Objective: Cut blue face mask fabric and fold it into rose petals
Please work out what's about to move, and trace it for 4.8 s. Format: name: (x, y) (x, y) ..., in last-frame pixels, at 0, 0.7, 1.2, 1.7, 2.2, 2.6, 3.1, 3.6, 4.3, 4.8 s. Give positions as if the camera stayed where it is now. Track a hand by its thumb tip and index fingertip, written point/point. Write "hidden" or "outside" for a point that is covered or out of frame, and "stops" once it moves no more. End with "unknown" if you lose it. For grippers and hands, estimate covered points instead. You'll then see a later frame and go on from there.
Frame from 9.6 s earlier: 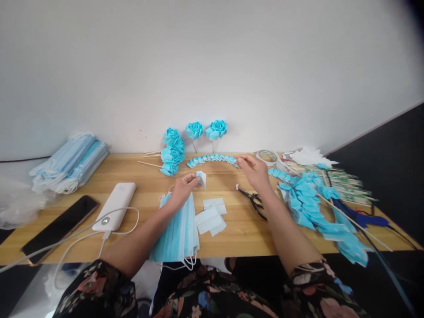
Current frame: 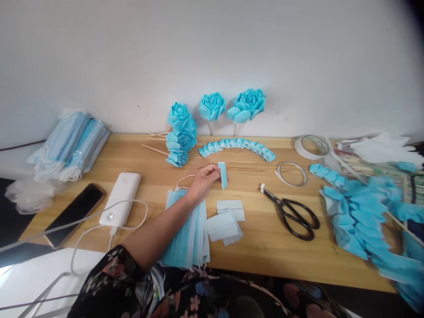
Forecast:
small blue and white piece of mask fabric: (223, 174) (204, 154) (203, 160) (206, 176) (165, 210) (187, 174) (204, 171) (217, 177) (219, 171) (216, 171)
left hand: (225, 169)/(222, 175) (205, 149)/(206, 151) (205, 162)/(202, 159) (210, 175)/(206, 175) (178, 208)/(177, 197) (192, 172)/(189, 170) (201, 169)/(200, 169) (216, 177)/(210, 176) (225, 170)/(220, 170) (220, 169)/(217, 170)

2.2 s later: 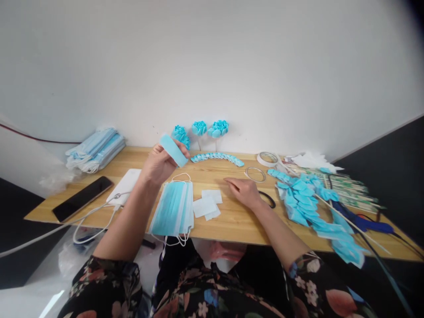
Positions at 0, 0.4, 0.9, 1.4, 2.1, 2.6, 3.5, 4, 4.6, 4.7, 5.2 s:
small blue and white piece of mask fabric: (174, 150) (183, 156) (193, 157) (201, 161) (203, 164) (201, 164) (202, 163) (201, 162) (205, 163) stops
left hand: (180, 147)/(180, 147) (186, 154)/(184, 155) (192, 155)/(191, 156) (200, 160)/(197, 161) (207, 161)/(205, 165) (204, 161)/(202, 165) (204, 162)/(205, 165) stops
right hand: (230, 182)/(223, 180) (230, 183)/(224, 180) (233, 180)/(227, 178) (231, 181)/(226, 179) (231, 183)/(225, 181) (231, 183)/(224, 182) (230, 184)/(223, 182) (206, 169)/(206, 153) (211, 168)/(211, 158) stops

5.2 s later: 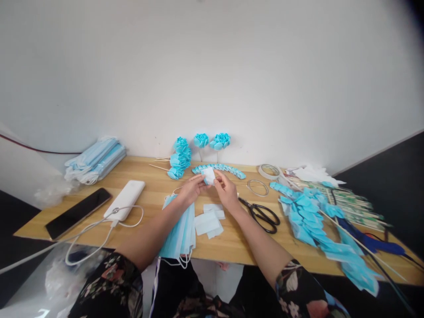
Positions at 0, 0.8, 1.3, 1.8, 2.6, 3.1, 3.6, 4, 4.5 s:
right hand: (215, 180)/(213, 171) (211, 184)/(212, 169) (212, 181)/(212, 171) (220, 178)/(219, 172) (212, 183)/(211, 185) (213, 183)/(210, 184) (213, 181)/(213, 170) stops

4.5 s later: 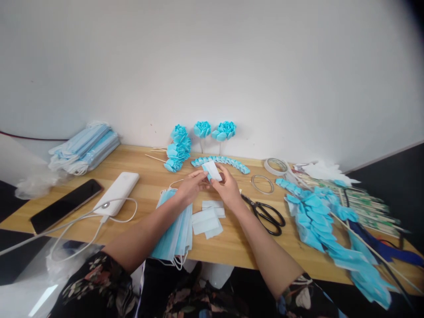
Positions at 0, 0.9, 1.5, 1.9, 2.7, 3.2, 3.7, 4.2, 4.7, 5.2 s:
left hand: (209, 172)/(209, 176) (208, 172)/(206, 175) (207, 170)/(207, 172) (211, 174)/(210, 177) (203, 167)/(203, 168) (208, 171)/(204, 174) (209, 174)/(207, 177) (209, 174)/(208, 176) (211, 174)/(211, 176) (213, 177)/(212, 182)
right hand: (212, 179)/(214, 164) (211, 180)/(212, 164) (212, 181)/(211, 165) (210, 178)/(212, 168) (227, 169)/(226, 161) (222, 174)/(218, 163) (218, 187)/(208, 181) (214, 186)/(210, 185) (215, 185)/(213, 184) (217, 184)/(222, 164)

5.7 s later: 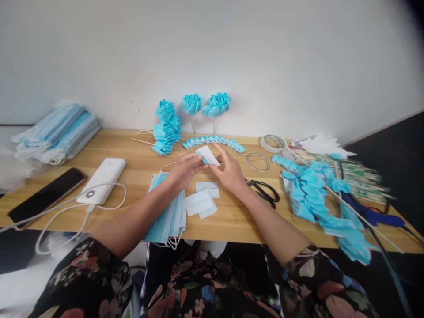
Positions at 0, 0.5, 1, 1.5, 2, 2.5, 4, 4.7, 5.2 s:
left hand: (204, 156)/(204, 158) (202, 156)/(201, 156) (203, 157)/(202, 159) (199, 151)/(197, 154) (202, 156)/(201, 159) (203, 155)/(201, 159) (209, 161)/(207, 161) (208, 160)/(204, 167) (207, 159)/(204, 163)
right hand: (212, 164)/(212, 144) (219, 166)/(202, 163) (213, 165)/(205, 162) (215, 161)/(209, 161) (215, 164)/(199, 158) (210, 164)/(205, 165) (213, 161)/(213, 149) (212, 161)/(212, 148) (210, 164)/(209, 157)

